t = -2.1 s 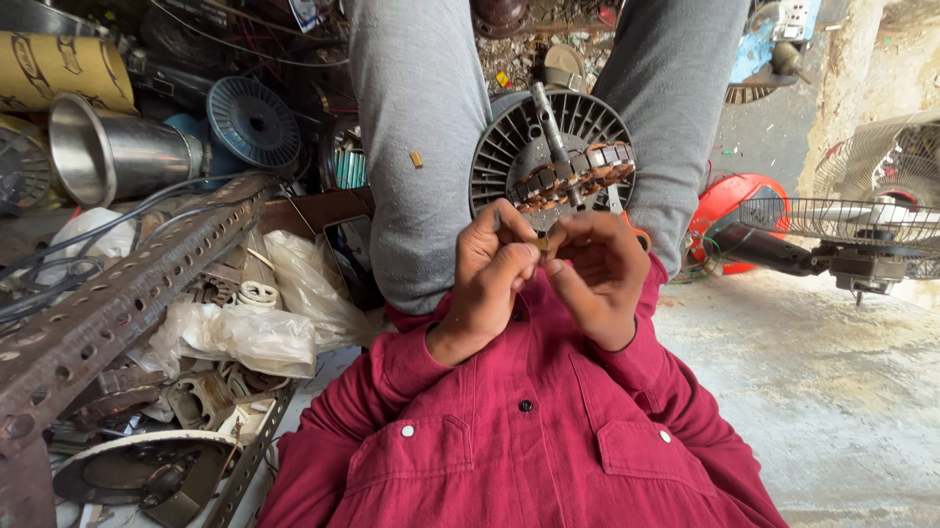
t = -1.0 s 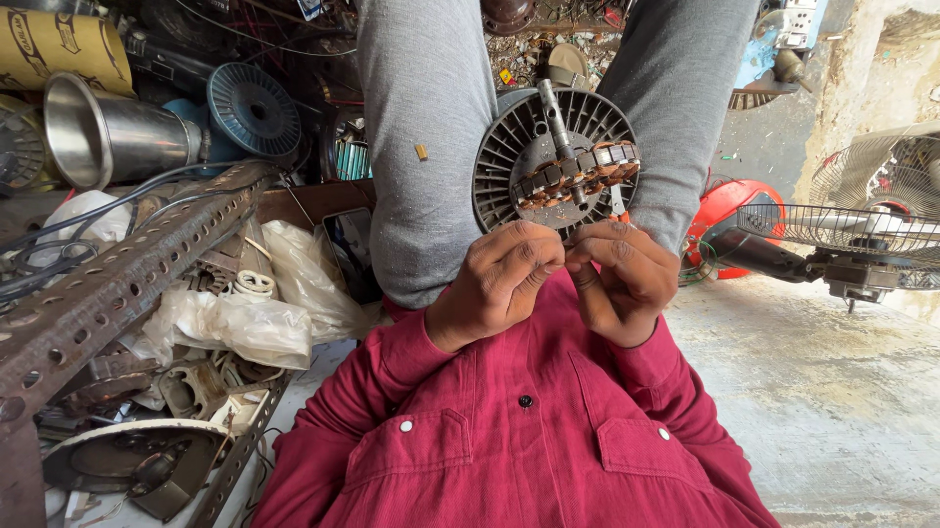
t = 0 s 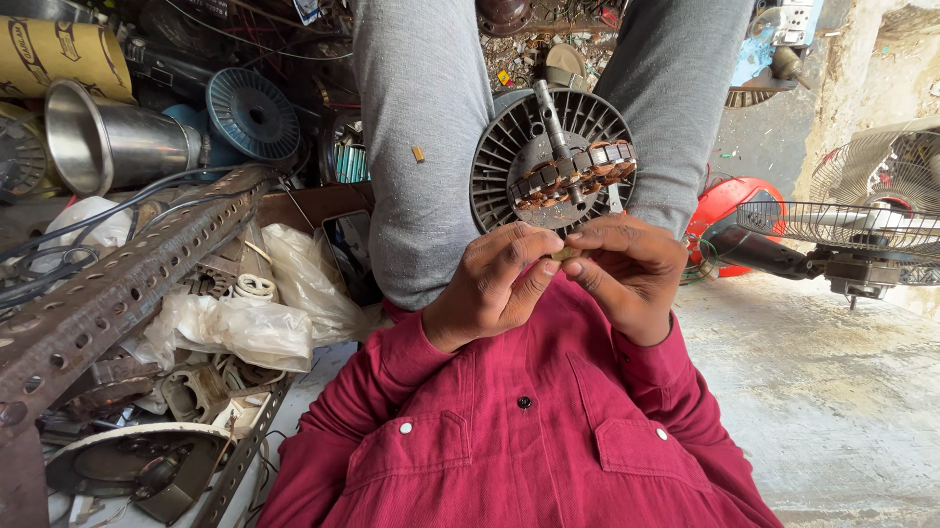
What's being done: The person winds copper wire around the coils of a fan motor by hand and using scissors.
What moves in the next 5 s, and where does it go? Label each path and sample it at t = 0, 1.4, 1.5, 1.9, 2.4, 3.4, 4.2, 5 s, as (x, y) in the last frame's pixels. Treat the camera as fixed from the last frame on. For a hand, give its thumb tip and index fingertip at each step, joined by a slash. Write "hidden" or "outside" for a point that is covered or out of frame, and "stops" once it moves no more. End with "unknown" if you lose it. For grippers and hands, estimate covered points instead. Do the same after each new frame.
copper-wound fan stator with shaft: (571, 175) (574, 163) (578, 162) (578, 160) (570, 159) (569, 158) (555, 162) (551, 162)
small tan insulation strip: (564, 252) (581, 182) (582, 181) (580, 181) (582, 179) (583, 181) (581, 183) hidden
left hand: (555, 260)/(553, 243) (562, 186)/(553, 142) (562, 186)/(553, 142) (563, 188)/(553, 138) (560, 198)/(551, 139) (553, 194)/(555, 141) (551, 201)/(546, 142) (553, 199)/(542, 138)
right hand: (566, 264)/(576, 237) (574, 184)/(597, 182) (573, 183)/(597, 183) (571, 182)/(593, 186) (574, 178)/(593, 186) (577, 187)/(594, 186) (587, 190)/(592, 184) (590, 185)/(592, 174)

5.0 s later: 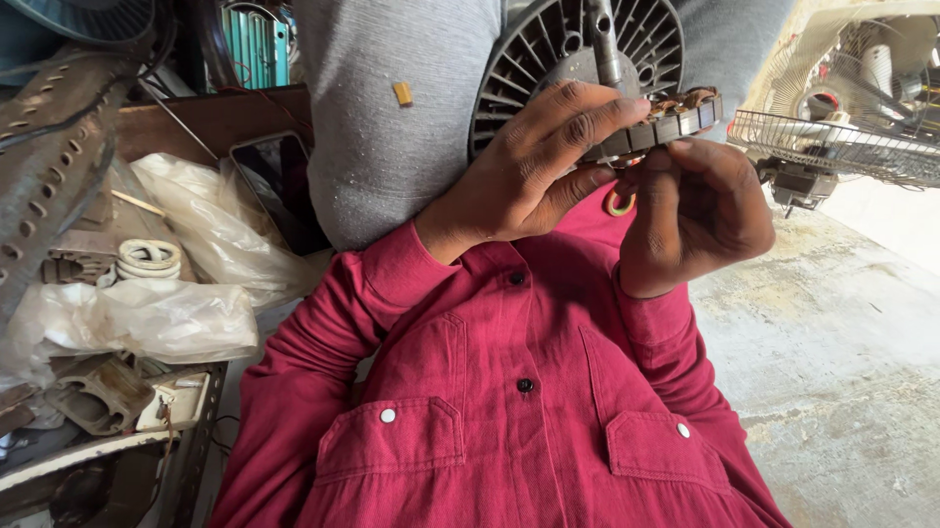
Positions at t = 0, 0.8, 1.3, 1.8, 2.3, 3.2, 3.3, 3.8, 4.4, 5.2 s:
copper-wound fan stator with shaft: (634, 135) (627, 128) (622, 124) (625, 121) (627, 124) (630, 130) (631, 130) (633, 126) (630, 125) (674, 129)
orange-handled scissors: (623, 195) (623, 195) (623, 195) (623, 195) (623, 195) (623, 195) (623, 195) (623, 195) (623, 195) (656, 163)
left hand: (620, 181)/(641, 106) (612, 173)/(624, 104) (601, 170)/(618, 101) (608, 179)/(618, 101) (629, 176)/(625, 96) (624, 174)/(622, 104) (622, 176)/(620, 106) (621, 170)/(622, 102) (621, 171)/(622, 104) (619, 227)/(615, 230)
right hand: (665, 159)/(679, 151) (656, 134)/(678, 141) (647, 127)/(672, 135) (645, 141)/(672, 139) (638, 153)/(666, 143) (630, 162)/(659, 152) (634, 160)/(658, 154) (631, 153)/(657, 151) (641, 151)/(659, 157) (634, 206)/(663, 186)

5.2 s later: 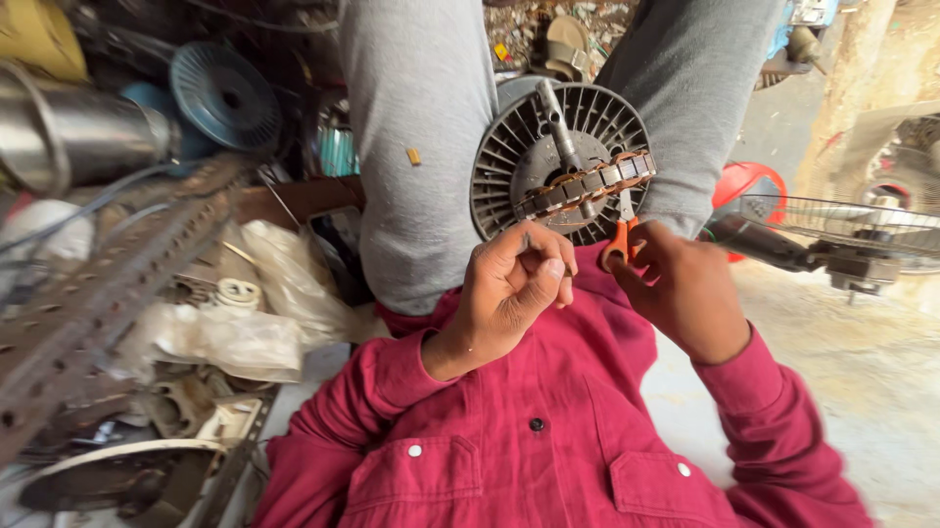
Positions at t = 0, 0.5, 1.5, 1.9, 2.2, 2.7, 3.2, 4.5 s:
orange-handled scissors: (624, 232) (648, 241) (552, 301) (522, 304) (523, 313) (526, 307) (529, 303) (629, 233)
small tan insulation strip: hidden (569, 263) (524, 275) (493, 272) (493, 273) (492, 271) (488, 267) (519, 255)
left hand: (562, 265)/(560, 268) (560, 267)/(559, 253) (509, 272)/(477, 256) (476, 274)/(446, 261) (474, 275)/(442, 264) (476, 273)/(441, 266) (482, 278)/(445, 271) (508, 260)/(505, 254)
right hand: (610, 267)/(631, 249) (636, 257)/(656, 225) (560, 331)/(556, 266) (551, 329)/(533, 263) (547, 351)/(530, 280) (550, 349)/(536, 283) (554, 339)/(541, 285) (621, 246)/(650, 224)

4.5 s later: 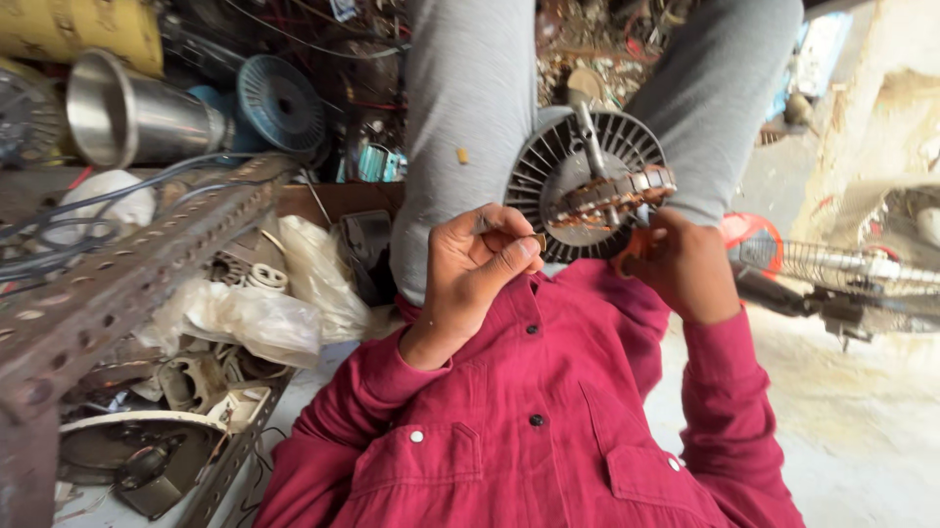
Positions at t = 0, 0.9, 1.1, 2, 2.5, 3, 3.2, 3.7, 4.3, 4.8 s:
copper-wound fan stator with shaft: (607, 197) (607, 197) (607, 197) (597, 196) (596, 195) (595, 193) (597, 188) (611, 173) (623, 191) (634, 208)
orange-handled scissors: (637, 242) (615, 267) stops
small tan insulation strip: (539, 241) (597, 288) (627, 252) (617, 223) (619, 220) (619, 218) (626, 221) (622, 222) (616, 223) (620, 233)
left hand: (529, 245)/(527, 239) (584, 283)/(584, 278) (585, 238)/(579, 213) (594, 230)/(591, 194) (585, 225)/(590, 194) (583, 225)/(588, 191) (593, 216)/(593, 183) (613, 206)/(620, 166) (608, 204)/(606, 174) (604, 214)/(603, 163)
right hand: (629, 257)/(656, 237) (599, 300)/(611, 280) (615, 255)/(639, 251) (608, 226)/(629, 226) (615, 222)/(629, 225) (616, 220)/(631, 227) (625, 227)/(640, 232) (623, 232)/(650, 230) (608, 226)/(628, 224) (610, 239)/(627, 235)

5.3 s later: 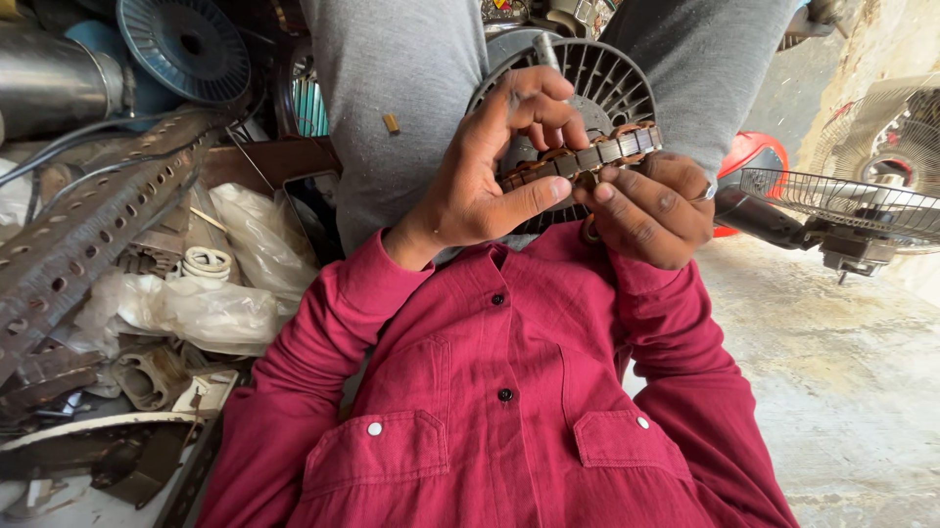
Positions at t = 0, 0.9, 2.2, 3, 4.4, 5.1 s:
copper-wound fan stator with shaft: (582, 158) (561, 154) (544, 144) (537, 146) stops
left hand: (563, 186)/(562, 98) (552, 195)/(553, 108) (532, 190)/(539, 128) (536, 200)/(539, 130) (539, 190)/(539, 119) (535, 197)/(536, 126)
right hand: (574, 183)/(602, 190) (582, 182)/(602, 184) (587, 185)/(601, 182) (592, 177)/(610, 173) (583, 174)/(600, 165) (582, 170)/(598, 157)

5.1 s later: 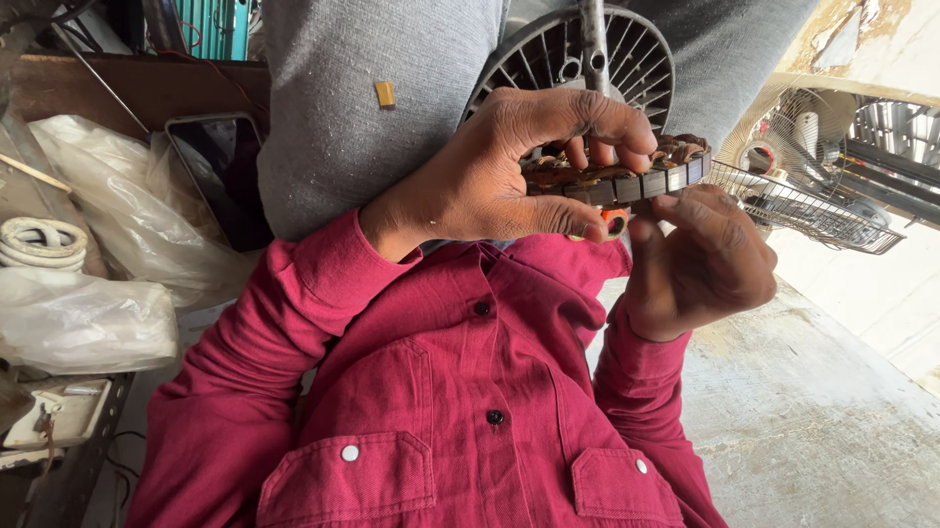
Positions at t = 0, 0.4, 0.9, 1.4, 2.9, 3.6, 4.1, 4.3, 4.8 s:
copper-wound fan stator with shaft: (618, 179) (620, 180) (615, 180) (611, 182) (617, 178) (631, 172) (635, 176) (638, 176) (643, 178)
left hand: (607, 245)/(631, 156) (604, 244)/(630, 155) (606, 245)/(636, 136) (595, 252)/(624, 152) (601, 247)/(620, 176) (602, 240)/(621, 175) (605, 239)/(620, 186) stops
right hand: (642, 203)/(672, 196) (627, 199)/(656, 210) (621, 202)/(648, 211) (629, 204)/(661, 214) (627, 214)/(688, 231) (626, 217)/(629, 218) (631, 211)/(625, 222) (628, 214)/(631, 218) (625, 216)/(629, 220)

